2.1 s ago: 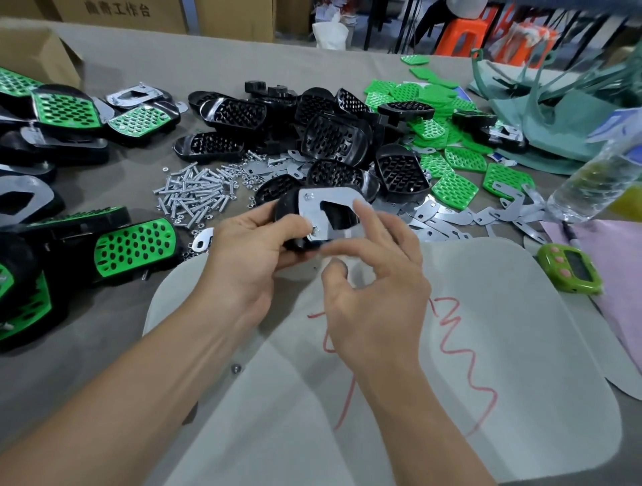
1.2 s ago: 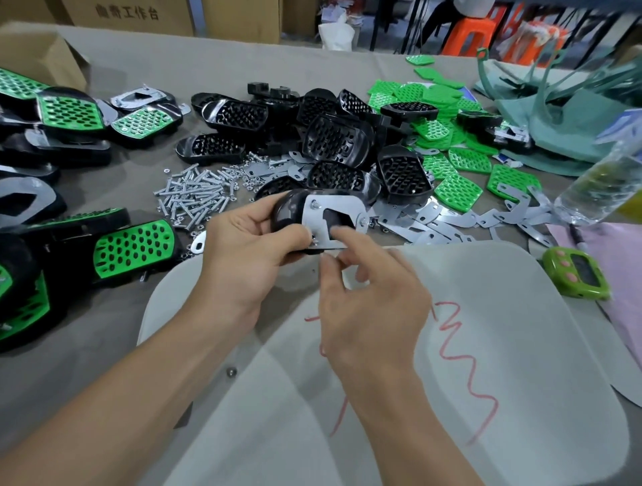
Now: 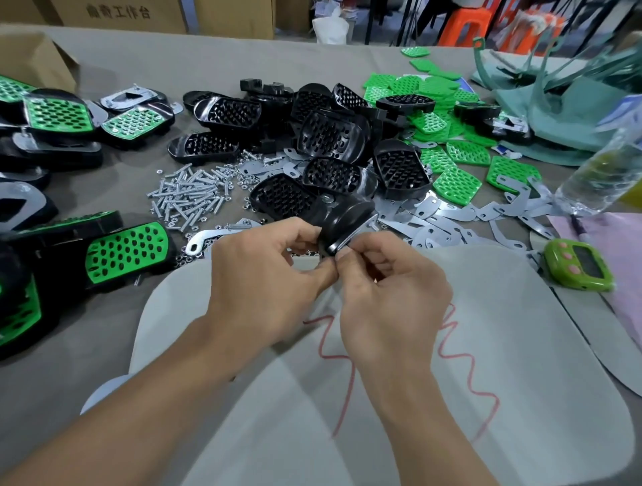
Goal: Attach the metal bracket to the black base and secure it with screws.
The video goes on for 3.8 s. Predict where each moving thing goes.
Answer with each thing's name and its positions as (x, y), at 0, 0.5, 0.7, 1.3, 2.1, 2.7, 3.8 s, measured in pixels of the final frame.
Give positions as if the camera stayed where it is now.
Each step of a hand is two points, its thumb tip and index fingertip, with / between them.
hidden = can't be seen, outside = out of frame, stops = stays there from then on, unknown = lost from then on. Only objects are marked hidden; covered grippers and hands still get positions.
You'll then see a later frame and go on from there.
black pedal with green surface and metal bracket: (346, 222) (341, 221) (342, 224) (345, 224) (346, 227) (344, 229) (357, 205)
left hand: (347, 253)/(336, 244) (342, 253)/(333, 243) (342, 255)/(332, 243) (344, 258)/(342, 247) (345, 261)/(338, 247) (344, 258)/(334, 247) (333, 238)/(339, 218)
right hand: (347, 251)/(346, 257) (349, 234)/(349, 265) (347, 246)/(350, 256) (353, 243)/(353, 261) (351, 251)/(351, 268) (344, 259)/(345, 275) (350, 236)/(349, 246)

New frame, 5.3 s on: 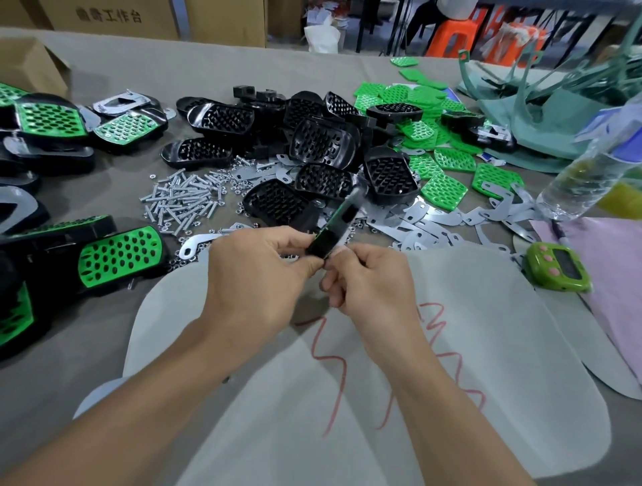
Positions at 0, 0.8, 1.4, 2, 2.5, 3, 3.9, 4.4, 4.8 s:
left hand: (325, 258)/(330, 237) (332, 243)/(322, 229) (335, 245)/(323, 241) (332, 244)/(324, 235) (335, 247)/(332, 233) (332, 245)/(326, 231) (332, 242)/(324, 229) (331, 244)/(328, 230) (332, 247)/(330, 227)
right hand: (334, 253)/(319, 275) (337, 244)/(336, 247) (347, 240)/(337, 253) (340, 245)/(330, 258) (342, 254)/(331, 269) (341, 241)/(339, 271) (337, 241)/(333, 266) (337, 246)/(327, 255) (337, 251)/(335, 263)

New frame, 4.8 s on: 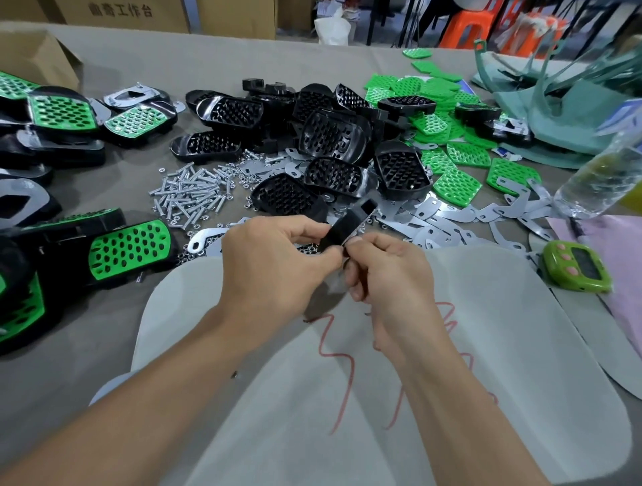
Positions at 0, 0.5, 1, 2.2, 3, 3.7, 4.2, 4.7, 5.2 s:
black pedal with green surface and metal bracket: (347, 223) (347, 227) (346, 214) (346, 223) (346, 217) (343, 219) (345, 225) (345, 222) (323, 193)
left hand: (341, 243)/(339, 222) (342, 252)/(337, 231) (338, 246)/(331, 230) (339, 250)/(331, 230) (337, 246)/(331, 225) (335, 247)/(333, 226) (336, 252)/(335, 231) (339, 246)/(334, 227) (311, 213)/(297, 170)
right hand: (346, 247)/(344, 259) (345, 252)/(343, 266) (350, 240)/(345, 248) (345, 254)/(348, 269) (345, 246)/(338, 262) (344, 254)/(340, 266) (345, 252)/(346, 271) (345, 260)/(340, 269) (346, 215)/(326, 223)

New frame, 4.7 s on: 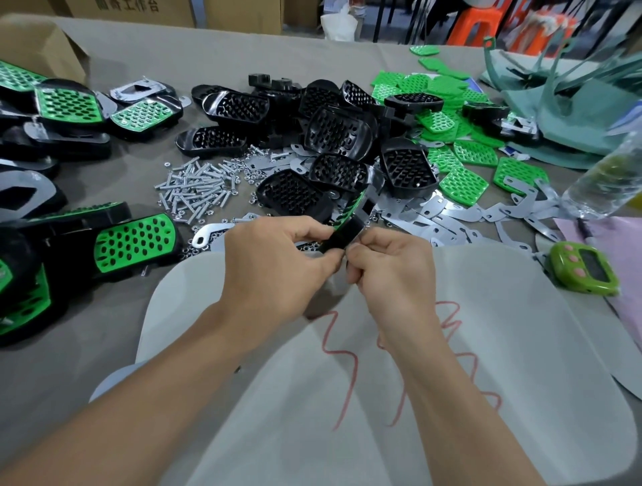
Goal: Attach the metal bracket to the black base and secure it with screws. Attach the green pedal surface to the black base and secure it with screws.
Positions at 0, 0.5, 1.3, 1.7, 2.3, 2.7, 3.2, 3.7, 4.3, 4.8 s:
black pedal with green surface and metal bracket: (350, 219) (333, 192) (20, 203) (12, 205) stops
black perforated pedal base: (293, 194) (293, 194) (293, 194) (286, 197) (275, 200) (296, 173) (317, 187) (333, 185) (354, 191) (332, 218)
green perforated pedal surface: (463, 186) (463, 186) (463, 186) (463, 186) (463, 186) (463, 186) (463, 186) (463, 186) (455, 188) (439, 206)
left hand: (344, 243)/(339, 224) (317, 209)/(303, 166) outside (12, 195)/(30, 187) (247, 193)/(237, 142) (261, 164)/(267, 133) (263, 137)/(293, 156) (290, 147)/(305, 161) (332, 161)/(345, 169) (312, 167)/(362, 173)
right hand: (350, 258)/(345, 266) (352, 212)/(332, 220) (27, 179)/(34, 167) (210, 182)/(207, 154) (277, 223)/(262, 142) (307, 170)/(318, 117) (344, 175)/(331, 164) (355, 149)/(337, 173) (452, 187)/(449, 165) (471, 172)/(457, 165)

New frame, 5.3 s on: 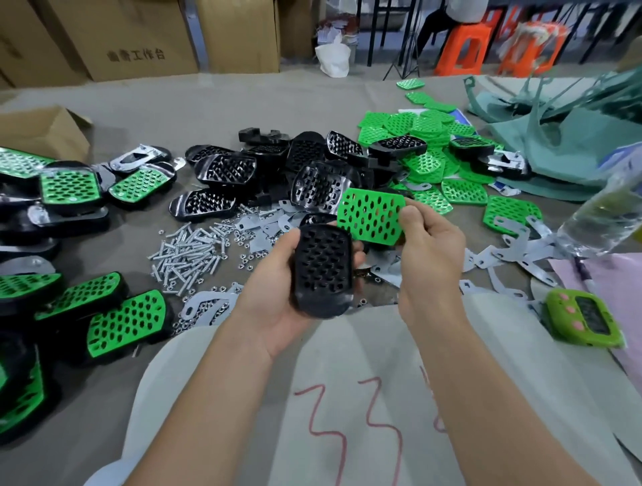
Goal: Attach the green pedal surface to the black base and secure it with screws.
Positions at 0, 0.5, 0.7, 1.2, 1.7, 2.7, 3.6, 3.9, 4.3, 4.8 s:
black perforated pedal base: (323, 271) (308, 270) (308, 266) (304, 262) (305, 248) (309, 269) (316, 269) (324, 288) (330, 293) (326, 284)
green perforated pedal surface: (371, 216) (330, 224) (336, 221) (308, 256) (316, 284) (357, 231) (372, 228) (335, 273) (342, 274) (335, 272)
left hand: (306, 231)/(345, 232) (292, 231)/(337, 233) (294, 227)/(333, 228) (281, 219)/(321, 217) (268, 221)/(313, 210) (300, 231)/(330, 233) (299, 228)/(334, 237) (318, 236)/(342, 255) (321, 241)/(345, 257) (322, 255)/(345, 264)
right hand: (403, 211)/(389, 205) (330, 265)/(340, 227) (326, 265)/(335, 219) (353, 271)/(316, 249) (316, 252)/(341, 279) (355, 256)/(345, 247) (383, 229)/(357, 217) (348, 257)/(331, 239) (345, 256)/(320, 235) (336, 251)/(326, 218)

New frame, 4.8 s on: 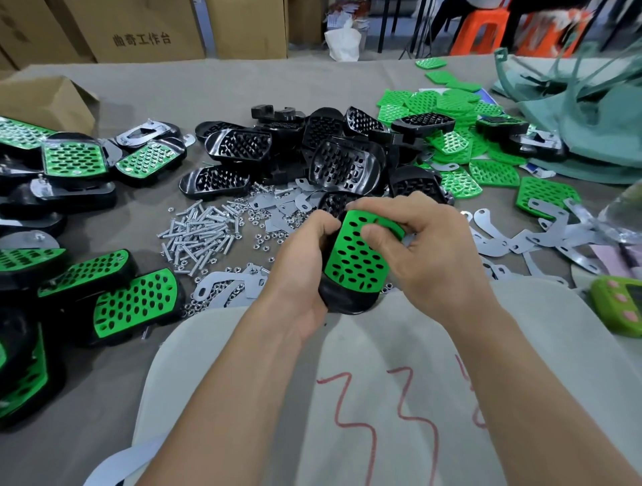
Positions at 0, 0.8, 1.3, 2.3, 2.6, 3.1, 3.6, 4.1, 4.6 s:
black perforated pedal base: (353, 265) (357, 256) (354, 263) (353, 244) (354, 256) (360, 270) (357, 282) (361, 267) (365, 273)
green perforated pedal surface: (362, 252) (360, 241) (358, 254) (363, 249) (356, 258) (363, 260) (359, 272) (361, 257) (365, 264)
left hand: (348, 232)/(369, 245) (359, 275)/(375, 213) (366, 225)/(372, 212) (373, 220)/(371, 197) (359, 229)/(359, 214) (360, 223)/(369, 222) (349, 241)/(366, 233) (345, 230)/(346, 219) (363, 220)/(361, 228)
right hand: (365, 228)/(354, 190) (374, 216)/(353, 218) (370, 229)/(353, 218) (373, 235)/(355, 216) (368, 236)/(359, 221) (372, 235)/(370, 225) (370, 245)/(367, 237) (367, 255)/(359, 216) (370, 264)/(358, 226)

